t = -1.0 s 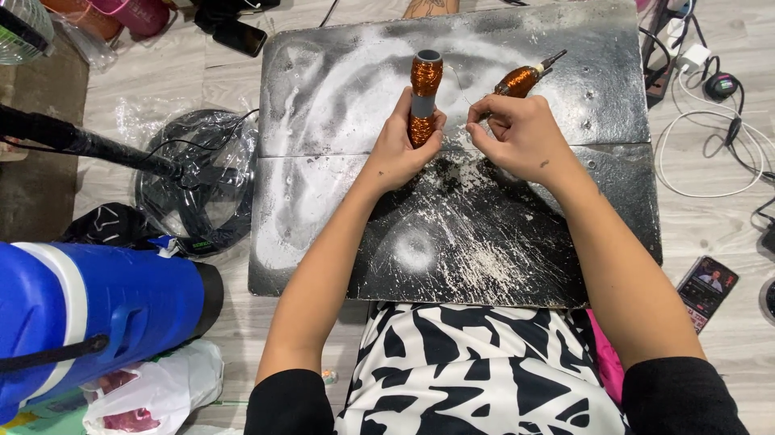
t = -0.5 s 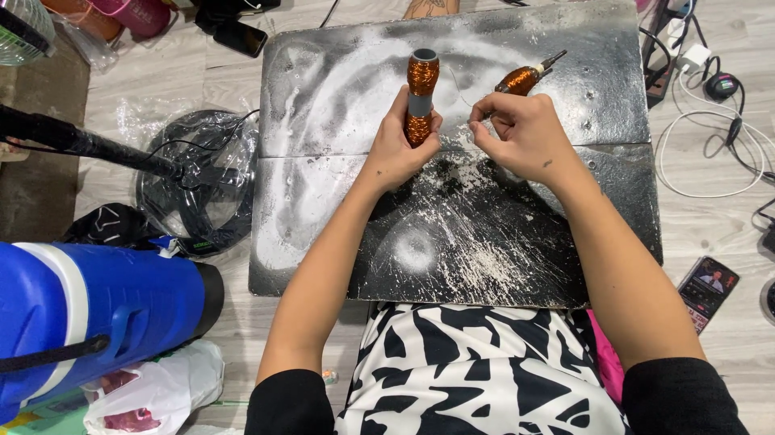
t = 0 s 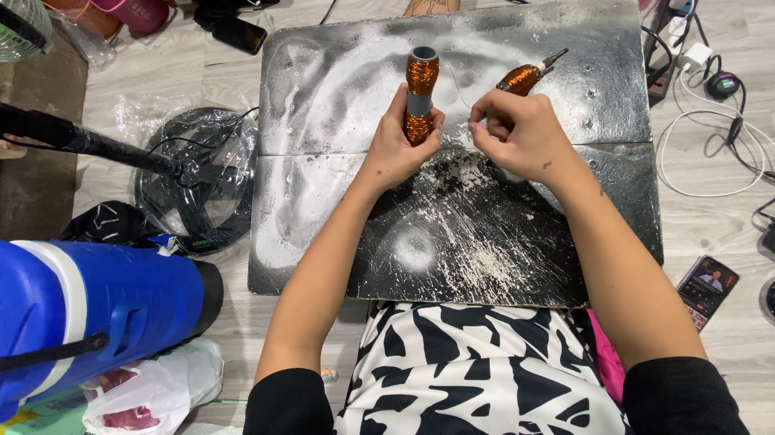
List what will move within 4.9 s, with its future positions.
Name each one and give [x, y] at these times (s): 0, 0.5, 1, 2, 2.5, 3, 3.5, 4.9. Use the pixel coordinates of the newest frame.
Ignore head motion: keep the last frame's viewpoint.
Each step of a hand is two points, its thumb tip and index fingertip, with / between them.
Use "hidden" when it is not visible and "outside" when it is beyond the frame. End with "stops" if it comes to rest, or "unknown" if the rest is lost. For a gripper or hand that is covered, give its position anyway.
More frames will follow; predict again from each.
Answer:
left hand: [438, 132]/[432, 105] [445, 135]/[441, 108] [442, 136]/[440, 107] [443, 137]/[440, 110] [443, 138]/[440, 108] [438, 140]/[438, 108] [442, 139]/[439, 107] [427, 129]/[421, 85]
right hand: [474, 126]/[473, 124] [466, 137]/[458, 130] [467, 133]/[461, 129] [466, 132]/[462, 129] [468, 133]/[464, 129] [475, 129]/[465, 127] [472, 130]/[463, 125] [476, 126]/[473, 122]

